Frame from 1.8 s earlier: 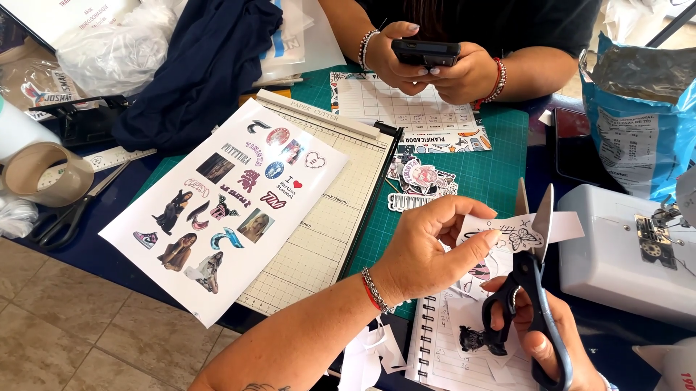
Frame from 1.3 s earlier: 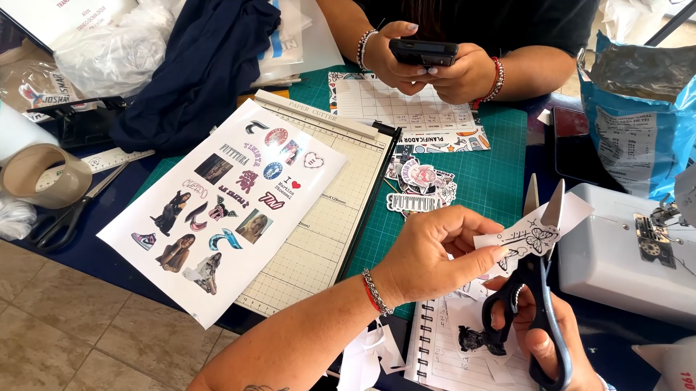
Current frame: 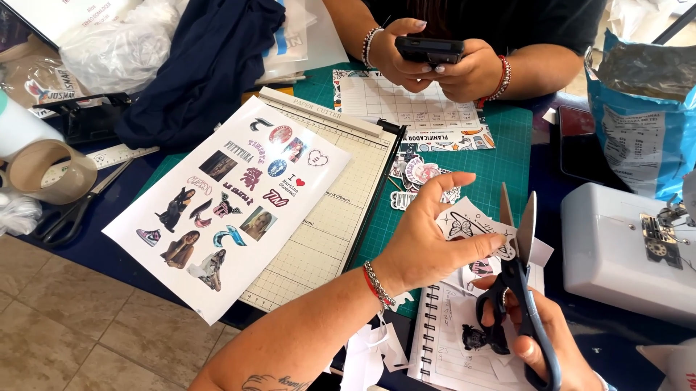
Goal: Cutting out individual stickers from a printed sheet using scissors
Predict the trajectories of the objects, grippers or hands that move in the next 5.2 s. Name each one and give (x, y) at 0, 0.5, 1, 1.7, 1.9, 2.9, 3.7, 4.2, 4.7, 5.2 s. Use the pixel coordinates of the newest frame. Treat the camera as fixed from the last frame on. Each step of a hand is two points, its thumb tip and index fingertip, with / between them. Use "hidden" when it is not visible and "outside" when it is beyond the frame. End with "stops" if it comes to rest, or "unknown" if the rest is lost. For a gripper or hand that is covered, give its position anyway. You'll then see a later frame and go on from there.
black and white butterfly sticker: (476, 228) (480, 206) (486, 197) (486, 212) (492, 203) (516, 201) (522, 215) (504, 205) (493, 212) (493, 212)
left hand: (496, 240)/(473, 182) (488, 227)/(460, 174) (485, 220)/(453, 167) (492, 232)/(465, 178) (486, 222)/(457, 170) (481, 217)/(453, 166) (487, 222)/(457, 168) (494, 236)/(480, 189) (488, 224)/(474, 188) (486, 222)/(471, 186)
right hand: (526, 344)/(492, 312) (524, 343)/(482, 300) (516, 344)/(478, 298) (528, 342)/(498, 312) (524, 341)/(490, 307) (515, 341)/(487, 312) (520, 345)/(474, 298) (526, 346)/(502, 319) (522, 343)/(487, 309) (513, 339)/(500, 323)

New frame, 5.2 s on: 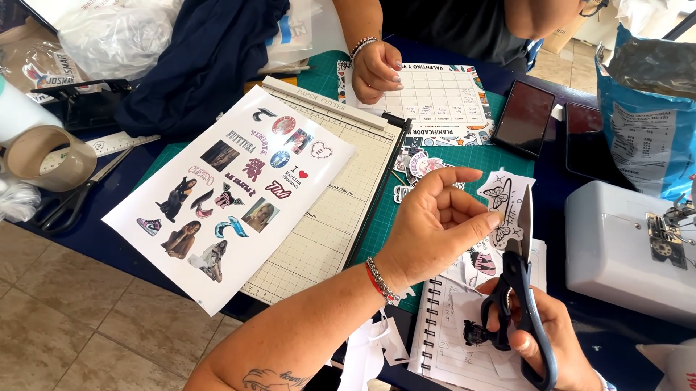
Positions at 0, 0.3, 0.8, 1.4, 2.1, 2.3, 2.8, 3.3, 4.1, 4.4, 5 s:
black and white butterfly sticker: (503, 209) (505, 210) (507, 217) (503, 214) (498, 224) (495, 226) (507, 235) (528, 236) (509, 231) (501, 230) (491, 214)
left hand: (496, 219)/(481, 182) (499, 225)/(485, 184) (501, 232)/(486, 186) (494, 221)/(476, 179) (499, 222)/(474, 175) (498, 223)/(473, 175) (499, 228)/(489, 193) (499, 229)/(494, 216) (486, 211)/(486, 198) (502, 233)/(486, 192) (486, 214)/(472, 184)
right hand: (518, 337)/(504, 321) (523, 343)/(485, 302) (524, 339)/(496, 314) (518, 343)/(487, 308) (516, 345)/(477, 296) (518, 345)/(478, 297) (526, 342)/(494, 309) (529, 339)/(490, 290) (523, 338)/(486, 294) (516, 339)/(485, 295) (514, 337)/(481, 299)

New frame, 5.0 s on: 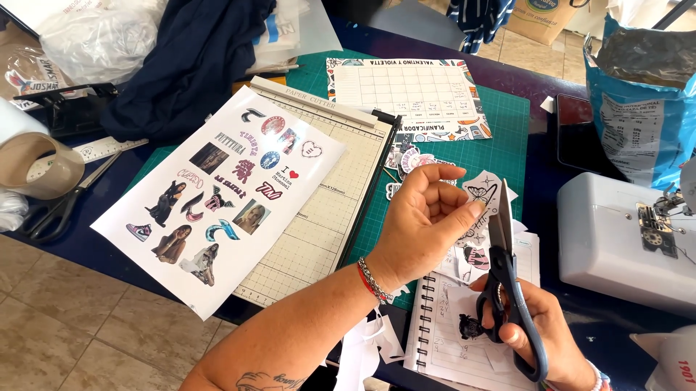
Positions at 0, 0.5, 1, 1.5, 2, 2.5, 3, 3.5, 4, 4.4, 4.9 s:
blue and black handled scissors: (502, 266) (502, 266) (500, 268) (505, 268) (510, 272) (509, 265) (512, 263) (518, 266) stops
black and white butterfly sticker: (482, 209) (490, 216) (493, 216) (492, 215) (492, 226) (490, 218) (496, 232) (499, 236) (504, 239) (498, 232) (500, 238)
left hand: (477, 208)/(462, 179) (486, 220)/(482, 201) (483, 213)/(471, 183) (485, 220)/(478, 190) (492, 230)/(485, 203) (486, 218)/(481, 198) (491, 229)/(488, 217) (495, 235)/(492, 221) (500, 241)/(497, 228) (495, 233)/(493, 221) (497, 239)/(495, 224)
right hand: (508, 331)/(476, 293) (513, 335)/(469, 281) (511, 338)/(473, 293) (516, 336)/(476, 291) (516, 333)/(477, 285) (514, 330)/(477, 287) (518, 334)/(476, 278) (521, 334)/(484, 289) (522, 333)/(493, 299) (520, 331)/(481, 286) (529, 331)/(506, 309)

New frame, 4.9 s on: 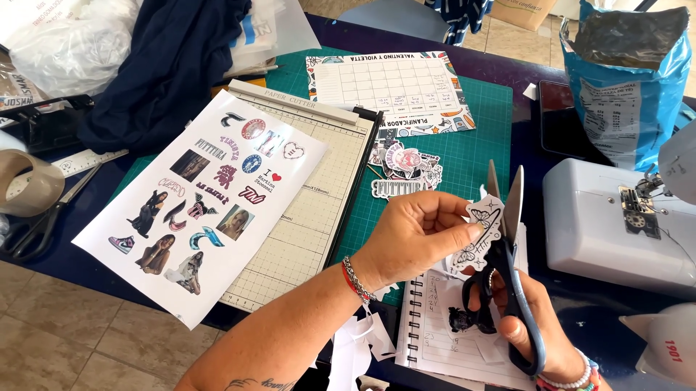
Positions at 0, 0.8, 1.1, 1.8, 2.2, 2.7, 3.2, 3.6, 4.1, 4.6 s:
blue and black handled scissors: (500, 257) (496, 253) (501, 252) (496, 252) (503, 251) (505, 249) (505, 249) (495, 252) (486, 256) (480, 260)
black and white butterfly sticker: (480, 231) (464, 206) (475, 214) (457, 202) (472, 212) (474, 216) (472, 211) (454, 207) (453, 181) (458, 176)
left hand: (476, 232)/(475, 218) (458, 209)/(465, 195) (469, 221)/(473, 209) (453, 199)/(455, 186) (466, 215)/(470, 206) (469, 219)/(473, 211) (467, 213)/(468, 205) (473, 222)/(453, 176) (455, 200)/(431, 167) (454, 198)/(448, 181)
right hand: (511, 323)/(491, 302) (506, 322)/(466, 281) (511, 323)/(466, 271) (507, 323)/(464, 278) (511, 322)/(466, 269) (510, 319)/(470, 268) (510, 318)/(474, 275) (502, 320)/(466, 275) (497, 323)/(461, 284) (491, 328)/(460, 293)

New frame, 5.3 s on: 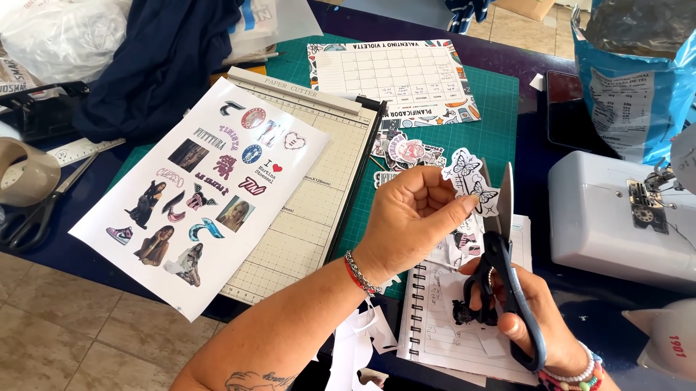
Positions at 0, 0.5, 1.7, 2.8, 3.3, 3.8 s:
black and white butterfly sticker: (470, 182) (474, 176) (475, 202) (478, 198) (462, 187) (450, 181)
left hand: (473, 203)/(458, 192) (464, 194)/(457, 179) (470, 201)/(465, 192) (466, 198)/(459, 186) (454, 185)/(448, 169) (441, 173)/(443, 148)
right hand: (510, 321)/(465, 277) (500, 327)/(471, 293) (513, 324)/(481, 285) (511, 318)/(485, 284) (504, 320)/(469, 278) (493, 315)/(463, 280)

